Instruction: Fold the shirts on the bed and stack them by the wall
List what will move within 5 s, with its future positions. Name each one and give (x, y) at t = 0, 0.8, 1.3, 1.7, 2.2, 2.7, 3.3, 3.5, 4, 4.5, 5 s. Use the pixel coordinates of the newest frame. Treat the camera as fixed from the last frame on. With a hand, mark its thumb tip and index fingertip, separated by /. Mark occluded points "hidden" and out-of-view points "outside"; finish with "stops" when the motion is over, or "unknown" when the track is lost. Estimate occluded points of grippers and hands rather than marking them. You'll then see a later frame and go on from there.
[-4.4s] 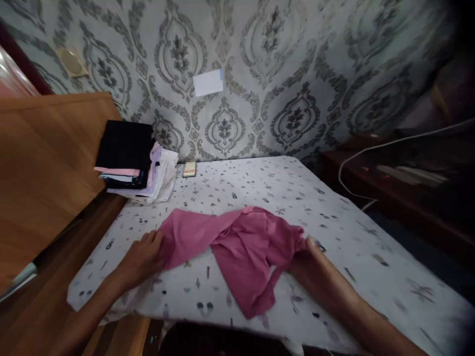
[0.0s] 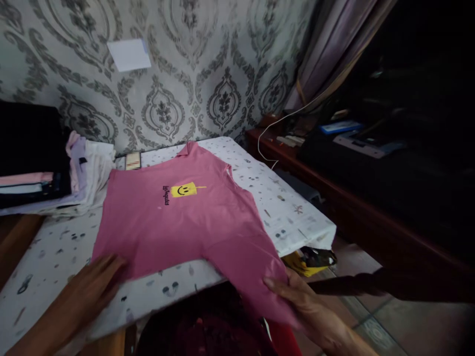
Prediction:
left hand: (111, 278)/(121, 262) (212, 179)/(211, 185) (230, 164)/(233, 164) (231, 166)/(234, 161) (160, 177)/(159, 170) (136, 177)/(133, 174) (138, 176)/(137, 173) (140, 179)/(140, 174) (140, 202)/(136, 193) (146, 249)/(145, 228) (113, 271)/(118, 247)
right hand: (259, 277)/(254, 276) (254, 192)/(256, 199) (256, 193)/(251, 188) (256, 193)/(248, 193) (199, 174)/(198, 169) (194, 171)/(193, 166) (207, 157)/(206, 154) (199, 159)/(198, 156) (205, 175)/(205, 169) (208, 233)/(200, 217) (248, 248)/(236, 229)

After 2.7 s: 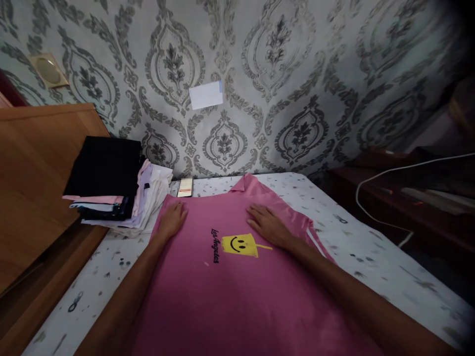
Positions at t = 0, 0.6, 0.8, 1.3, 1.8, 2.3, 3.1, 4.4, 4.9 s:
pink T-shirt with yellow smiley print: (234, 267) (238, 268) (237, 271) (236, 271) (234, 275) (232, 278) (236, 265) (233, 274) (233, 274)
left hand: (184, 210)/(183, 204) (187, 210)/(186, 204) (188, 213)/(188, 206) (184, 244)/(182, 229) (179, 328)/(183, 287) (138, 339)/(150, 299) (236, 200)/(237, 193) (181, 205)/(190, 200) (179, 204)/(180, 207)
right hand: (252, 218)/(250, 210) (270, 202)/(268, 197) (260, 203)/(257, 196) (267, 230)/(266, 219) (275, 354)/(260, 307) outside (271, 192)/(266, 191) unknown

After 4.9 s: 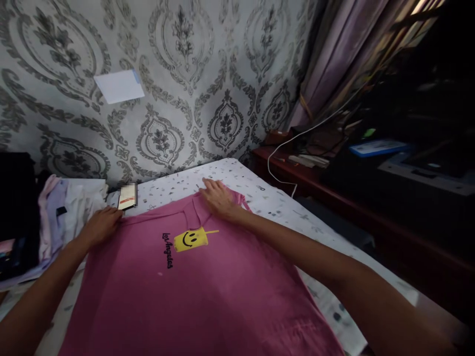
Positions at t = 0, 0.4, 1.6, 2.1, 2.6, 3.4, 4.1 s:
pink T-shirt with yellow smiley print: (191, 267) (190, 269) (191, 289) (191, 285) (190, 283) (198, 281) (196, 290)
left hand: (117, 220)/(121, 222) (106, 228)/(114, 227) (77, 278)/(95, 265) (115, 251)/(116, 249) (122, 241)/(124, 237) (117, 248)/(112, 235) (194, 278)/(194, 264)
right hand: (207, 195)/(201, 193) (208, 201)/(205, 204) (263, 254)/(257, 257) (242, 193)/(241, 202) (240, 193)/(237, 195) (220, 209)/(221, 197) (240, 234)/(231, 226)

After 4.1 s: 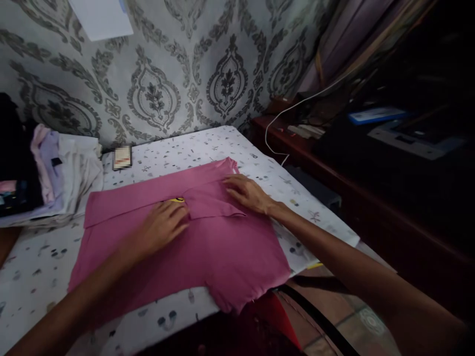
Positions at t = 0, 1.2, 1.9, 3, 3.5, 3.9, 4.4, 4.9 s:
pink T-shirt with yellow smiley print: (186, 229) (186, 233) (187, 227) (183, 235) (173, 212) (175, 212) (181, 215) (184, 214)
left hand: (183, 221)/(184, 212) (205, 197)/(196, 181) (109, 204)/(102, 194) unknown
right hand: (227, 190)/(220, 184) (215, 168)/(220, 160) (221, 166)/(225, 159) (289, 319)/(278, 319) (242, 173)/(237, 181) (266, 192)/(264, 195) (266, 210)/(266, 215) (267, 204)/(266, 210)

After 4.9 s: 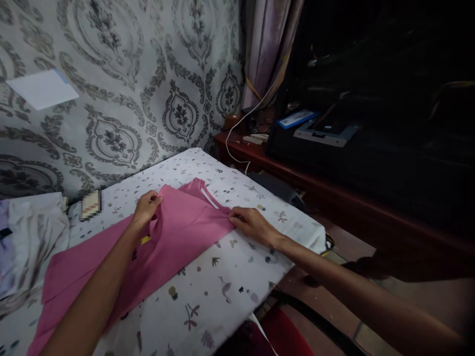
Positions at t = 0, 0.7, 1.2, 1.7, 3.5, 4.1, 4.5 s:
pink T-shirt with yellow smiley print: (152, 252) (152, 251) (152, 249) (152, 248) (163, 243) (160, 245) (157, 245)
right hand: (231, 219)/(232, 226) (232, 221)/(223, 213) (234, 218)/(225, 212) (238, 220)/(241, 225) (129, 232)/(130, 235) (125, 237)/(129, 239) (124, 240)/(129, 242)

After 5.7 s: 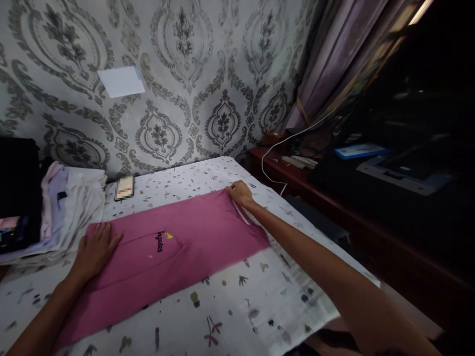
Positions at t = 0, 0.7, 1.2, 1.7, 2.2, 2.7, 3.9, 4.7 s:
left hand: (108, 242)/(118, 234) (114, 237)/(109, 225) (133, 237)/(131, 223) (166, 267)/(166, 261) (106, 289)/(98, 289) (65, 304)/(67, 300) (71, 300)/(82, 289) (67, 291)/(79, 284)
right hand: (228, 188)/(229, 192) (227, 202)/(224, 203) (225, 221)/(224, 219) (249, 229)/(244, 222) (255, 235)/(253, 231) (247, 239)/(251, 232) (218, 226)/(217, 211) (221, 225)/(218, 212)

